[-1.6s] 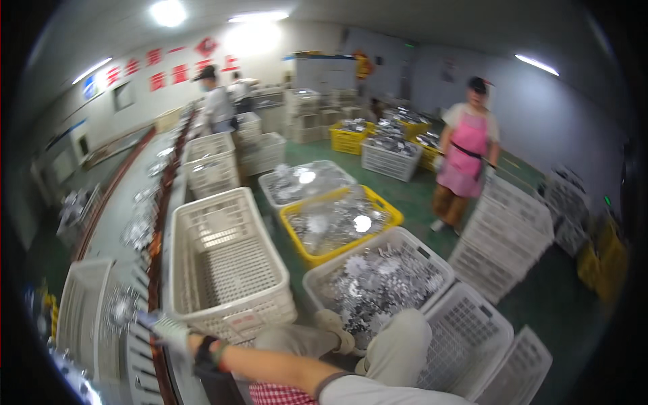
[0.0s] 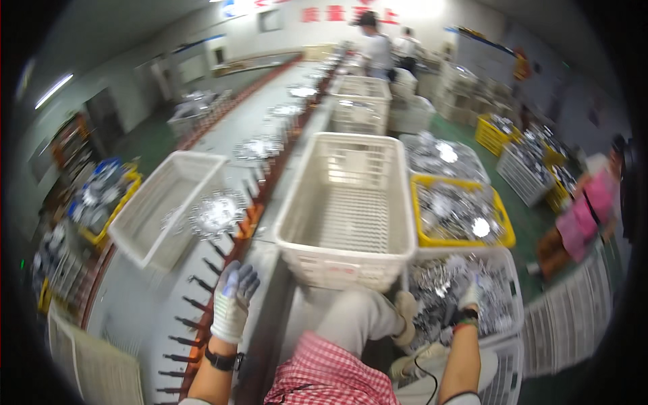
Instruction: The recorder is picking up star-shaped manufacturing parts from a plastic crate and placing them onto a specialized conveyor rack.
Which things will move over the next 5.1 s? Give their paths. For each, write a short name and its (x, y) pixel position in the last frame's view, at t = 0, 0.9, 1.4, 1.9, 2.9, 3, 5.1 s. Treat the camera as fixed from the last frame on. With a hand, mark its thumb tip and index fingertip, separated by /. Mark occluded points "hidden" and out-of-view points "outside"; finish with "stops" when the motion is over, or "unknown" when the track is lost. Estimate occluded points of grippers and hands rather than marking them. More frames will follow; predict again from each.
silver star-shaped disc: (217, 214) (174, 205) (145, 186) (468, 306) hidden hidden hidden
silver star-shaped disc: (258, 149) (258, 149) (194, 154) (488, 299) hidden hidden hidden
silver star-shaped disc: (287, 110) (287, 110) (287, 110) (287, 110) (287, 110) (184, 237) hidden
left hand: (237, 275)/(246, 263) (181, 215)/(189, 205) (157, 231)/(162, 208) (439, 340)/(444, 321) (163, 253)/(177, 239) (167, 257)/(180, 245) (340, 226)/(344, 222)
right hand: (477, 275)/(470, 274) (251, 210)/(248, 213) (208, 204)/(213, 182) (460, 331)/(457, 324) (504, 191)/(496, 192) (532, 219)/(535, 224) (470, 278)/(478, 262)

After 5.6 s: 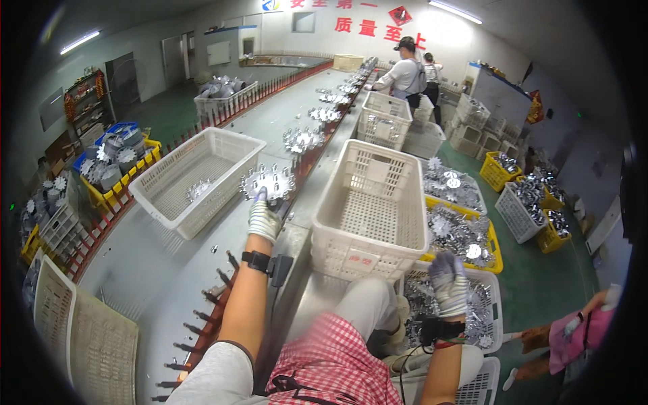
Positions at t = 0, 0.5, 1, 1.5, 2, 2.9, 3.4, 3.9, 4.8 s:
silver star-shaped disc: (267, 184) (261, 135) (258, 162) (264, 173) (227, 203) (487, 295) outside (460, 218) (386, 212)
silver star-shaped disc: (302, 140) (302, 140) (292, 167) (281, 198) (366, 247) (466, 298) (456, 272) (440, 237) (347, 219)
silver star-shaped disc: hidden hidden (326, 140) (326, 140) (326, 140) (254, 204) (261, 233) (185, 183) (234, 201)
left hand: (264, 188)/(268, 186) (276, 163)/(270, 152) (254, 193)/(247, 181) (249, 198)/(248, 192) (221, 233)/(217, 228) (232, 223)/(229, 208) (228, 250)/(215, 238) (161, 234)/(147, 215) (225, 219)/(226, 214)
right hand: (461, 260)/(451, 256) (456, 332)/(445, 324) (415, 332)/(402, 328) (337, 211)/(338, 201) (236, 200)/(245, 179) (484, 312)/(482, 311) outside/(446, 401) (458, 246)/(452, 237) (377, 234)/(370, 224)

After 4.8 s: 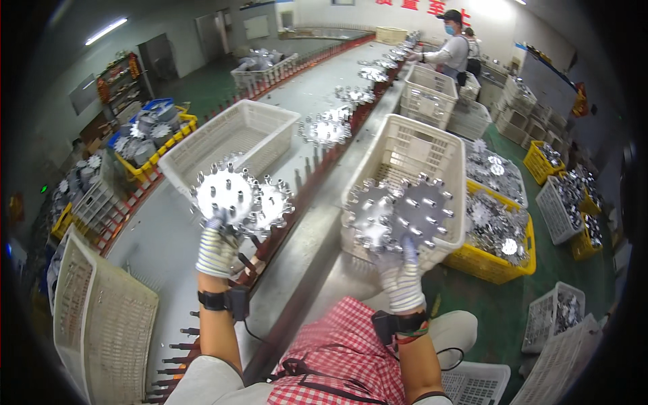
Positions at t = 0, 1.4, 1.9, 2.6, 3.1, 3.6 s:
silver star-shaped disc: (420, 211) (322, 117) (494, 315) hidden hidden hidden
silver star-shaped disc: (225, 193) (187, 154) (457, 275) hidden hidden hidden
silver star-shaped disc: (269, 205) (250, 139) (460, 308) hidden hidden hidden
silver star-shaped disc: hidden (388, 103) (388, 103) (388, 103) (249, 181) (261, 169)
left hand: (222, 212)/(225, 205) (203, 192)/(213, 159) (461, 296)/(463, 288) (295, 225)/(299, 217) (231, 205)/(240, 194) (260, 176)/(264, 172)
right hand: (407, 237)/(399, 221) (328, 179)/(333, 166) (490, 326)/(487, 331) (499, 293)/(497, 288) (453, 277)/(450, 274) (446, 274)/(440, 271)

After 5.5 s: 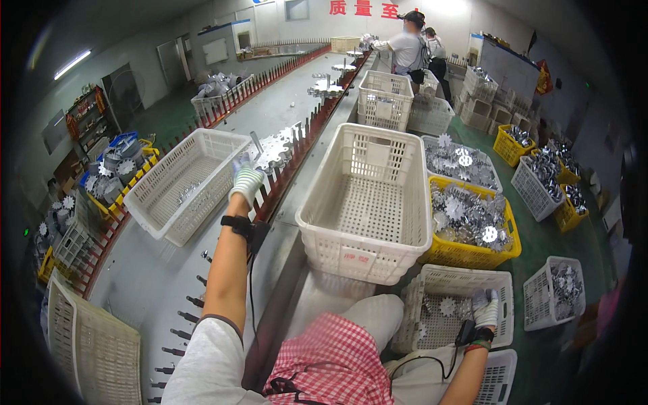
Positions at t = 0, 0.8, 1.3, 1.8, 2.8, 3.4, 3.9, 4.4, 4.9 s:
silver star disc with stem: (271, 150) (244, 187) (218, 219) (420, 294) (466, 300) hidden hidden hidden hidden
silver star disc with stem: (327, 89) (327, 89) (327, 89) (327, 89) (279, 157) (415, 248) (469, 280) (452, 290) hidden
left hand: (257, 166)/(246, 148) (234, 191)/(242, 187) (211, 234)/(210, 223) (402, 309)/(406, 291) (271, 159)/(280, 156) (403, 239)/(404, 230) (407, 211)/(408, 201) (384, 217)/(373, 220) (379, 196)/(378, 194)
right hand: (494, 290)/(489, 289) (253, 384)/(260, 381) (351, 319)/(348, 311) (457, 330)/(448, 305) (493, 292)/(487, 289) (473, 280)/(453, 270) (478, 286)/(473, 281) (476, 283)/(471, 278) (482, 281)/(477, 279)

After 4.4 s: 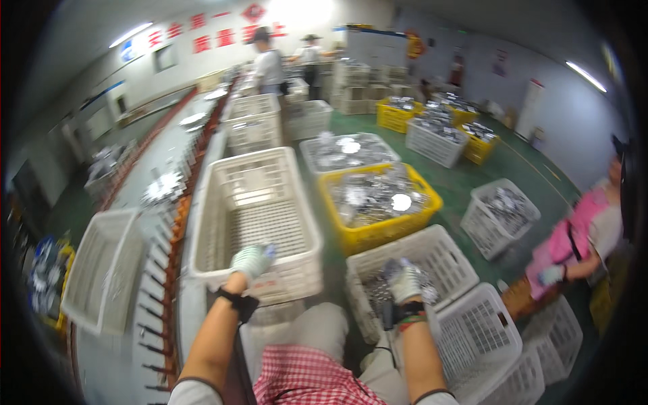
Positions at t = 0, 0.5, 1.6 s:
silver star disc with stem: (164, 187) (164, 187) (393, 280)
left hand: (277, 245)/(270, 252) (260, 229)/(261, 226) (317, 251)/(320, 244)
right hand: (409, 260)/(401, 258) (413, 257)/(406, 257) (393, 252)/(371, 253)

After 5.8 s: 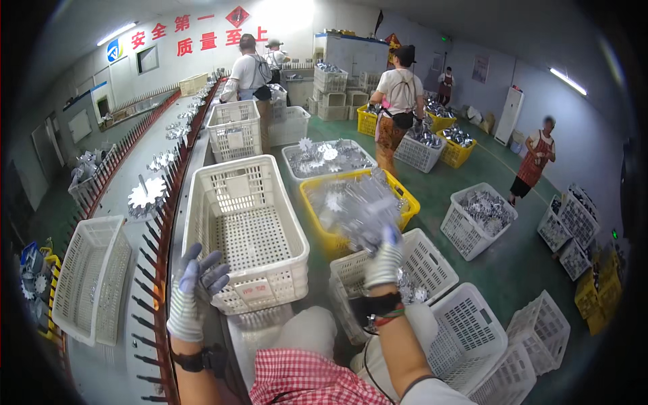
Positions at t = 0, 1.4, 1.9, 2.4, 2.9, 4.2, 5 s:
silver star disc with stem: (147, 194) (358, 244) hidden hidden hidden hidden hidden
silver star-shaped disc: (163, 160) (163, 160) (136, 225) (219, 222) (400, 272) hidden hidden
silver star-shaped disc: hidden (143, 173) (143, 173) (143, 173) (145, 206) (358, 272) (373, 280)
silver star-shaped disc: hidden hidden hidden hidden hidden (144, 193) (130, 208)
left hand: (187, 263)/(196, 246) (213, 217)/(214, 215) (136, 233)/(139, 228) (204, 237)/(210, 235) (127, 218)/(133, 211) (295, 254)/(288, 243) (134, 211)/(133, 209)
right hand: (381, 228)/(381, 219) (389, 247)/(379, 241) (396, 247)/(388, 250) (285, 248)/(274, 232) (389, 264)/(377, 262) (380, 266)/(368, 260) (387, 275)/(380, 278)

